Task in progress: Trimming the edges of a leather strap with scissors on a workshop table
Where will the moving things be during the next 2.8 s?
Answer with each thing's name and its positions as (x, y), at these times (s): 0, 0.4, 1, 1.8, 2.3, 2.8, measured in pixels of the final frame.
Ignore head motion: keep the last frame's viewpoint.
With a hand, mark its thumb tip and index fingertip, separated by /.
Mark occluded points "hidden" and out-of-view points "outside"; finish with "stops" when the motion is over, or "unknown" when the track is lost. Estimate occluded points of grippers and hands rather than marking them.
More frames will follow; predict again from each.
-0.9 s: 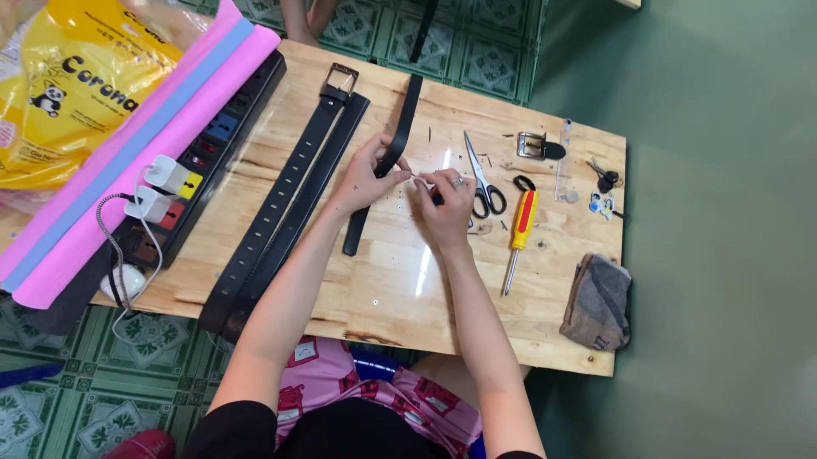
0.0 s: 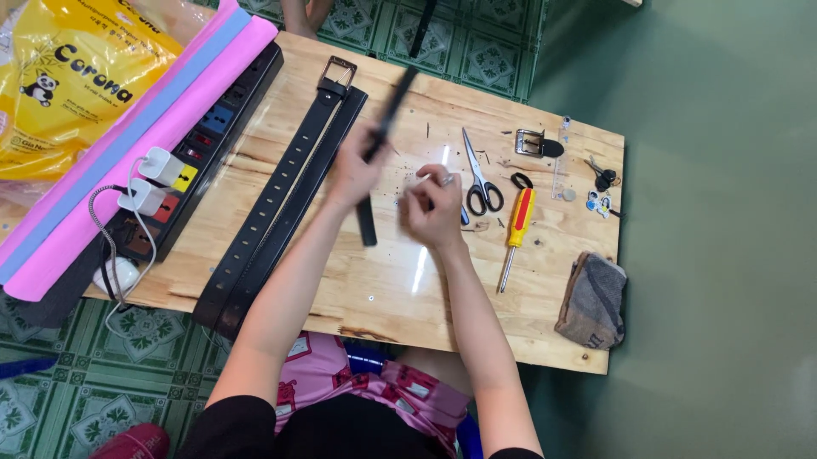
small thin pin: (400, 160) (395, 154) (405, 180) (410, 176) (409, 179) hidden
left hand: (388, 145)/(384, 130) (393, 151)/(382, 129) (404, 176)/(399, 141) (410, 180)/(400, 142) (403, 178)/(402, 139) (407, 167)/(399, 142)
right hand: (405, 189)/(411, 195) (418, 177)/(415, 173) (408, 182)/(410, 186) (414, 178)/(415, 176) (409, 178)/(411, 179) (418, 178)/(414, 178)

